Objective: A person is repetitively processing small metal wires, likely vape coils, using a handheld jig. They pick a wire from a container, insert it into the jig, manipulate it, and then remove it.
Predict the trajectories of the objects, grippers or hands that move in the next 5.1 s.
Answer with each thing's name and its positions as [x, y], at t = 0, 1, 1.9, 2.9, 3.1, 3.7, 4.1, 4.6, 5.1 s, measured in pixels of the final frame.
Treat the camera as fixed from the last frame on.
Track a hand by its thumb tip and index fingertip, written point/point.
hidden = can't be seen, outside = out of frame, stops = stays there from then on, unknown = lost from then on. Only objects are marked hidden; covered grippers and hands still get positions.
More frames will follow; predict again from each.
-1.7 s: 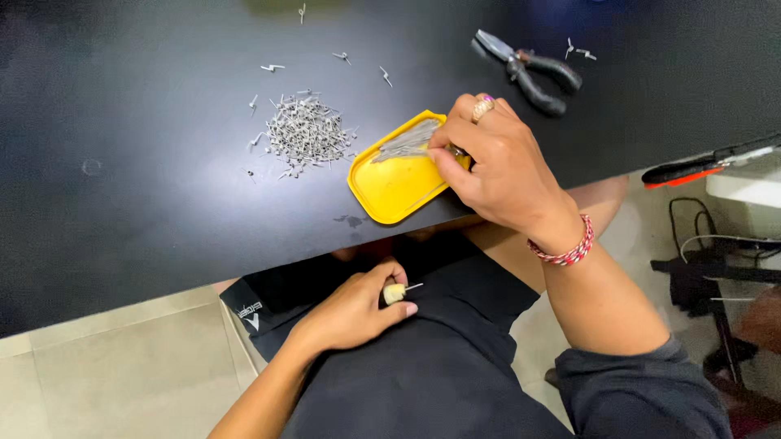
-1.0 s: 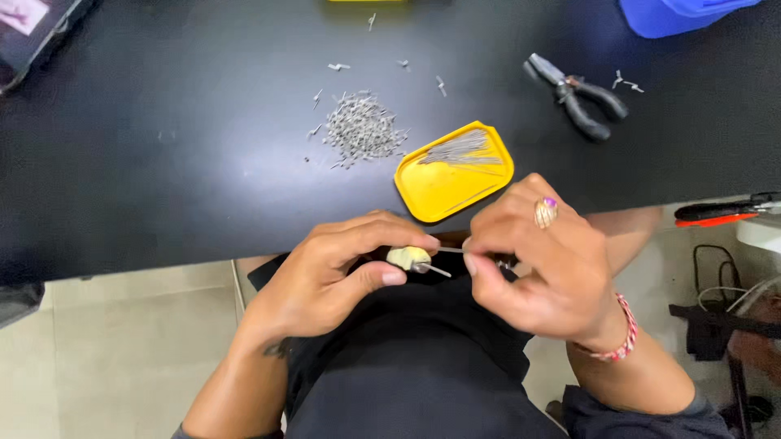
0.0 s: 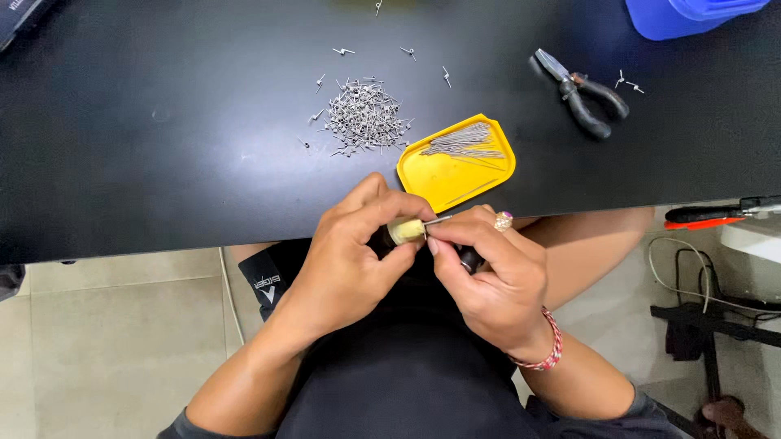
coil jig with cream tip and metal rod: [400, 232] [410, 233] [417, 217] [346, 123] [325, 128] [399, 172] [435, 209] [426, 205] [413, 198]
black cylindrical winding tool: [469, 259] [455, 225] [454, 211] [563, 151] [507, 168] [520, 168] [521, 239] [516, 237] [496, 189]
thin metal wire: [427, 237] [433, 230] [430, 213] hidden hidden hidden hidden hidden hidden
thin metal wire: hidden hidden hidden hidden hidden [470, 155] [467, 222] [460, 212] [436, 199]
left hand: [419, 242]/[432, 222] [420, 248]/[419, 227] [403, 227]/[429, 210] [379, 138]/[360, 118] [340, 148]/[293, 151] [410, 192]/[418, 161] [430, 218]/[461, 196] [438, 221]/[451, 199] [425, 210]/[437, 190]
right hand: [434, 236]/[431, 235] [461, 240]/[461, 214] [456, 222]/[465, 206] [534, 157]/[545, 136] [486, 161]/[486, 155] [495, 151]/[494, 158] [479, 218]/[487, 228] [467, 215]/[460, 222] [487, 203]/[494, 187]

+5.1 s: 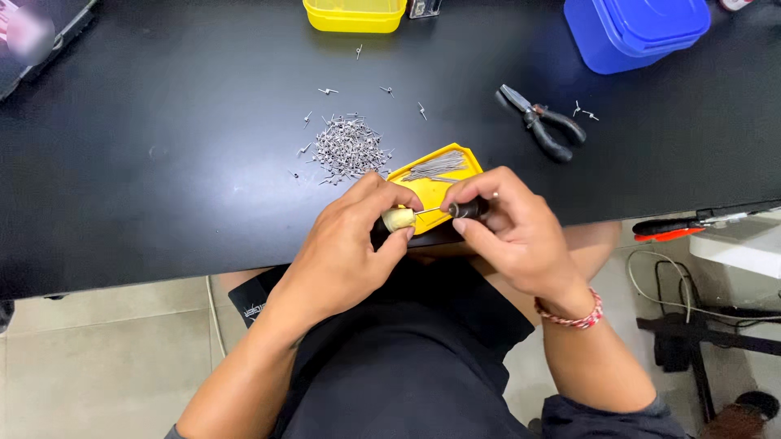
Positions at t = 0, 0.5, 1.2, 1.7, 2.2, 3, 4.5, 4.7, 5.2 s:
coil jig with cream tip and metal rod: [394, 219] [410, 224] [419, 229] [416, 221] [416, 216] [309, 170] [404, 227] [395, 219] [401, 224]
black cylindrical winding tool: [469, 209] [468, 205] [453, 225] [450, 214] [450, 212] [491, 190] [472, 251] [459, 217] [462, 210]
thin metal wire: [415, 219] [431, 224] [431, 241] [427, 218] [428, 212] hidden hidden hidden hidden
thin metal wire: hidden hidden hidden hidden hidden [447, 182] [431, 229] [422, 222] [421, 226]
left hand: [405, 230]/[415, 212] [417, 234]/[427, 215] [408, 231]/[434, 216] [401, 217]/[425, 213] [410, 215]/[434, 200] [325, 185]/[278, 188] [419, 240]/[432, 216] [408, 229]/[421, 213] [412, 236]/[421, 216]
right hand: [461, 222]/[466, 206] [451, 223]/[437, 221] [470, 196]/[459, 251] [460, 210]/[445, 206] [439, 230]/[454, 194] [467, 179]/[464, 176] [436, 232]/[432, 233] [446, 232]/[454, 212] [464, 213]/[453, 214]

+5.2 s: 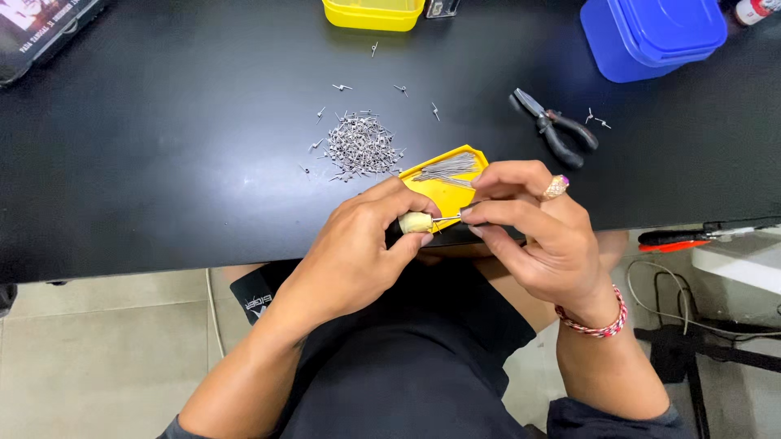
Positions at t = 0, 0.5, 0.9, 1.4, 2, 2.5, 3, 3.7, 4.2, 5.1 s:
coil jig with cream tip and metal rod: [412, 223] [421, 229] [430, 223] [431, 215] [427, 212] [383, 162] [327, 137] [350, 161] [418, 208] [404, 213]
black cylindrical winding tool: [476, 211] [465, 226] [458, 220] [464, 212] [466, 207] [555, 163] [545, 171] [493, 184] [505, 219] [465, 221]
thin metal wire: [433, 226] [443, 237] [440, 234] [441, 214] [444, 209] hidden hidden hidden hidden hidden
thin metal wire: hidden hidden hidden hidden hidden hidden hidden [458, 177] [462, 214] [427, 215]
left hand: [424, 236]/[433, 216] [424, 241]/[434, 224] [417, 223]/[444, 212] [417, 214]/[443, 208] [418, 221]/[435, 197] [408, 180]/[401, 151] [340, 150]/[317, 141] [369, 166]/[363, 166] [414, 217]/[436, 191] [416, 223]/[429, 206]
right hand: [477, 214]/[466, 215] [464, 238]/[472, 206] [484, 198]/[495, 256] [464, 220]/[462, 193] [459, 214]/[466, 199] [539, 172]/[557, 153] [528, 159]/[522, 159] [476, 174]/[475, 177] [482, 202]/[485, 214] [443, 221]/[450, 217]

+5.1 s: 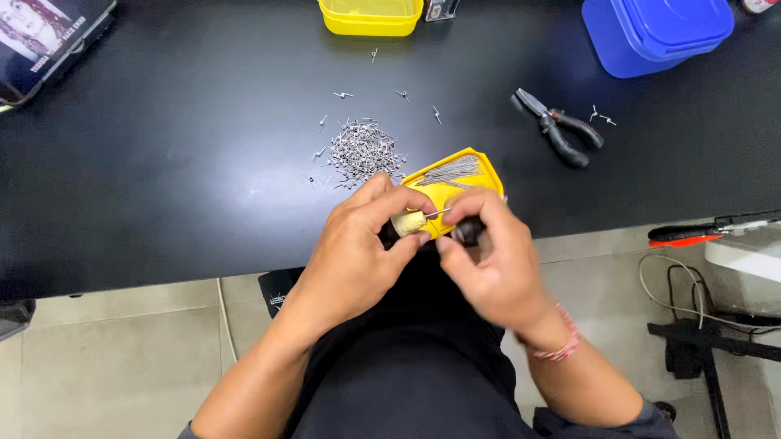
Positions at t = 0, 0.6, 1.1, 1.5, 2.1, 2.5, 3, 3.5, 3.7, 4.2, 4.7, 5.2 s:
coil jig with cream tip and metal rod: [405, 223] [412, 232] [428, 232] [421, 225] [432, 220] [426, 207] [318, 166] [335, 178] [360, 206] [358, 208] [349, 178] [341, 151]
black cylindrical winding tool: [467, 229] [444, 227] [458, 228] [452, 220] [461, 212] [482, 199] [520, 193] [506, 179] hidden hidden hidden [511, 189]
thin metal wire: [428, 224] [433, 231] [440, 231] [438, 223] [443, 216] [455, 203] hidden hidden hidden hidden hidden hidden
left hand: [418, 233]/[430, 216] [424, 243]/[430, 231] [430, 242]/[429, 210] [411, 235]/[422, 212] [423, 223]/[453, 204] [432, 213]/[428, 195] [340, 185]/[292, 184] [359, 184]/[344, 179] [379, 209]/[371, 194] [376, 210]/[370, 198] [306, 185]/[323, 177] [368, 177]/[329, 146]
right hand: [445, 229]/[452, 226] [462, 234]/[452, 241] [467, 211]/[484, 252] [457, 227]/[463, 207] [478, 204]/[482, 247] [474, 216]/[479, 192] [489, 191]/[496, 180] [471, 189]/[481, 170] [473, 217]/[473, 203] [481, 195]/[473, 199] [475, 186]/[479, 193] [489, 182]/[487, 184]

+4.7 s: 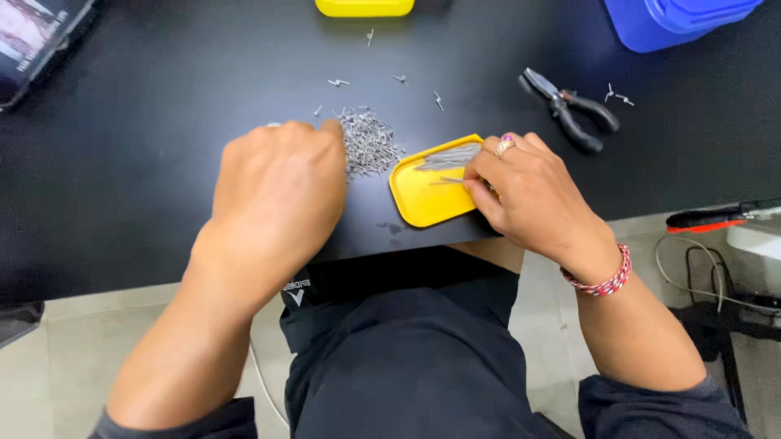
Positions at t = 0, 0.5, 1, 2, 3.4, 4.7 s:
coil jig with cream tip and metal rod: [337, 173] [329, 144] [389, 203] [405, 224] [410, 220] [415, 204]
black cylindrical winding tool: hidden [510, 179] [511, 219] [486, 247] [454, 213] [454, 197]
thin metal wire: hidden hidden [460, 212] [435, 226] [433, 223] [429, 199]
left hand: [293, 182]/[310, 173] [359, 171]/[317, 139] [398, 224]/[402, 185] [423, 244]/[423, 218] [410, 235]/[418, 213] [402, 208]/[434, 187]
right hand: [472, 176]/[477, 183] [487, 172]/[485, 174] [477, 201]/[484, 212] [449, 227]/[441, 239] [452, 231]/[458, 196] [449, 212]/[456, 186]

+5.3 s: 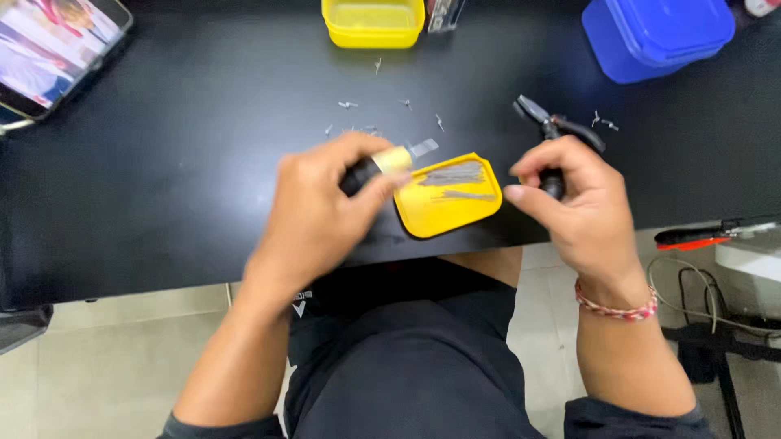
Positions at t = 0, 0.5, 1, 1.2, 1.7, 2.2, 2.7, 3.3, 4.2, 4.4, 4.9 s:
coil jig with cream tip and metal rod: [382, 165] [363, 182] [436, 240] [435, 239] [432, 239] [423, 239] [414, 228] [423, 238] [428, 229] [421, 222] [426, 221]
black cylindrical winding tool: [552, 184] [503, 206] [522, 263] [516, 267] [511, 268] [500, 265] [487, 221] [464, 234] [457, 223] [457, 216] [462, 217]
thin metal wire: hidden [457, 195] [461, 250] [458, 249] [456, 247] [450, 242] [432, 229] [443, 252] [439, 225] [435, 218] [445, 218]
left hand: [403, 185]/[395, 163] [378, 187]/[373, 180] [433, 248]/[459, 227] [433, 249]/[458, 231] [433, 250]/[456, 232] [446, 256]/[442, 226] [420, 240]/[433, 224] [426, 248]/[436, 234] [423, 230]/[448, 219] [412, 229]/[433, 213] [420, 230]/[431, 208]
right hand: [517, 185]/[534, 171] [478, 194]/[479, 196] [476, 244]/[484, 253] [470, 243]/[470, 251] [462, 242]/[459, 245] [456, 244]/[452, 245] [472, 239]/[480, 215] [465, 248]/[467, 222] [483, 202]/[477, 262] [462, 227]/[465, 214] [461, 219]/[466, 221]

